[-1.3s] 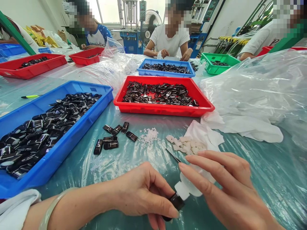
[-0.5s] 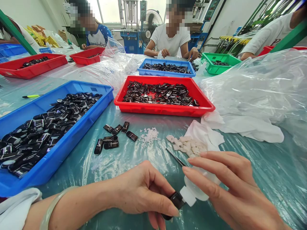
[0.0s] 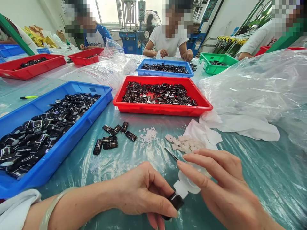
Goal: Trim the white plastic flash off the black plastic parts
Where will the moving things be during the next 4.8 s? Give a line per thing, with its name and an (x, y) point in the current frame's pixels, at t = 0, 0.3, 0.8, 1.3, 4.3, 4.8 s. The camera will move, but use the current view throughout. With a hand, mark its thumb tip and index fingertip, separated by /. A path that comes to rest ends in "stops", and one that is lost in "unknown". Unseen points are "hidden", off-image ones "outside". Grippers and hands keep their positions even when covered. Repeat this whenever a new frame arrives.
translucent squeeze bottle: (192, 178) (208, 178) (254, 159) (251, 159) stops
black plastic shell: (173, 204) (171, 202) (166, 190) (169, 189) (165, 188) (164, 188)
left hand: (179, 214)/(173, 216) (180, 221)/(183, 204) (173, 205)/(177, 201) (174, 197)/(174, 198) (169, 196)/(178, 203) (170, 195)/(171, 207)
right hand: (203, 169)/(181, 167) (214, 172)/(197, 159) (234, 159)/(237, 149) unknown

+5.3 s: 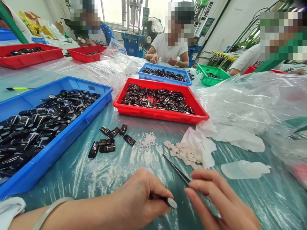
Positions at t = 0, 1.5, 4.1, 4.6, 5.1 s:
black plastic shell: (166, 200) (164, 200) (164, 197) (163, 194) (170, 199)
small white oval insert: (172, 203) (172, 203) (171, 198) (170, 194) (170, 183)
left hand: (167, 208)/(163, 217) (165, 210)/(165, 219) (165, 205)/(163, 219) (167, 204)/(167, 214) (181, 188)/(169, 204)
right hand: (195, 188)/(195, 188) (174, 143)/(173, 141) unknown

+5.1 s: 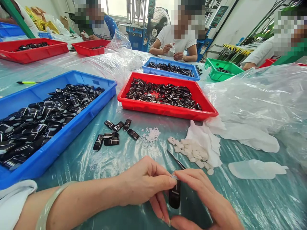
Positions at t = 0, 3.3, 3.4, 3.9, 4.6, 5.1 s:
translucent squeeze bottle: (256, 169) (256, 169) (256, 169) (246, 177) (200, 190) (205, 199)
black plastic shell: (111, 142) (170, 191) (171, 193) (174, 203) (174, 215) (172, 221)
left hand: (186, 183)/(173, 198) (180, 193)/(174, 197) (181, 197)/(176, 199) (181, 210)/(180, 209) (175, 224)/(183, 224) (174, 227)/outside

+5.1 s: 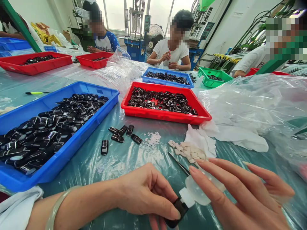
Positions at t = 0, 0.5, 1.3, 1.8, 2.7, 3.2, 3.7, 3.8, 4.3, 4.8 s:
translucent squeeze bottle: (201, 188) (205, 196) (203, 200) (199, 194) (202, 199) (200, 197) (203, 204) (203, 204) (201, 197) (201, 198)
black plastic shell: (177, 213) (177, 218) (175, 221) (176, 222) stops
left hand: (178, 216)/(185, 221) (181, 223)/(183, 222) (181, 224)/(186, 228) (179, 224)/(184, 229) (183, 228)/(184, 229) (182, 226)/(184, 228) (185, 229)/outside outside (183, 226)/outside (184, 228)/outside
right hand: (216, 223)/(191, 173) (223, 225)/(195, 181) (221, 199)/(192, 187) (218, 192)/(189, 184) (215, 197)/(191, 185) (212, 189)/(189, 182) (217, 198)/(191, 190) (217, 199)/(192, 190) (208, 189)/(190, 185) (211, 186)/(190, 184)

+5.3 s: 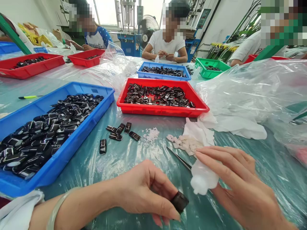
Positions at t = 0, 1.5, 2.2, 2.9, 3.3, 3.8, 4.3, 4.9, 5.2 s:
translucent squeeze bottle: (204, 176) (245, 166) (206, 175) (207, 182) (207, 183) (208, 181) (231, 169) (251, 163) (248, 163)
black plastic shell: (178, 204) (176, 190) (178, 200) (179, 206) (179, 207) (179, 206) (179, 205) (177, 200) (176, 193)
left hand: (181, 221)/(188, 213) (182, 202)/(180, 200) (183, 211)/(182, 211) (182, 217)/(185, 215) (180, 218)/(185, 217) (181, 215)/(185, 215) (186, 224)/(191, 208) (182, 211)/(187, 201) (181, 207)/(182, 203)
right hand: (212, 167)/(197, 159) (225, 166)/(229, 154) (211, 166)/(191, 162) (214, 180)/(189, 170) (220, 181)/(191, 172) (215, 177)/(192, 169) (217, 166)/(215, 151) (230, 162)/(233, 153) unknown

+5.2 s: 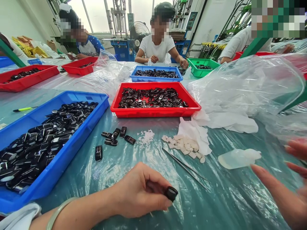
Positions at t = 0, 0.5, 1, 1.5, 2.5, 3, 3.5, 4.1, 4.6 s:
black plastic shell: (170, 194) (167, 188) (166, 186) (142, 150) (158, 178) (155, 177) (155, 177) (156, 174) (157, 180)
small white oval insert: hidden hidden hidden hidden (166, 170) (160, 174) (160, 175) (157, 170) (157, 167)
left hand: (174, 207)/(176, 203) (174, 200)/(173, 197) (172, 188)/(171, 192) (147, 149)/(148, 154) (163, 184)/(167, 187) (160, 184)/(169, 186) (160, 183)/(166, 190) (160, 181)/(163, 186) (163, 171)/(157, 186)

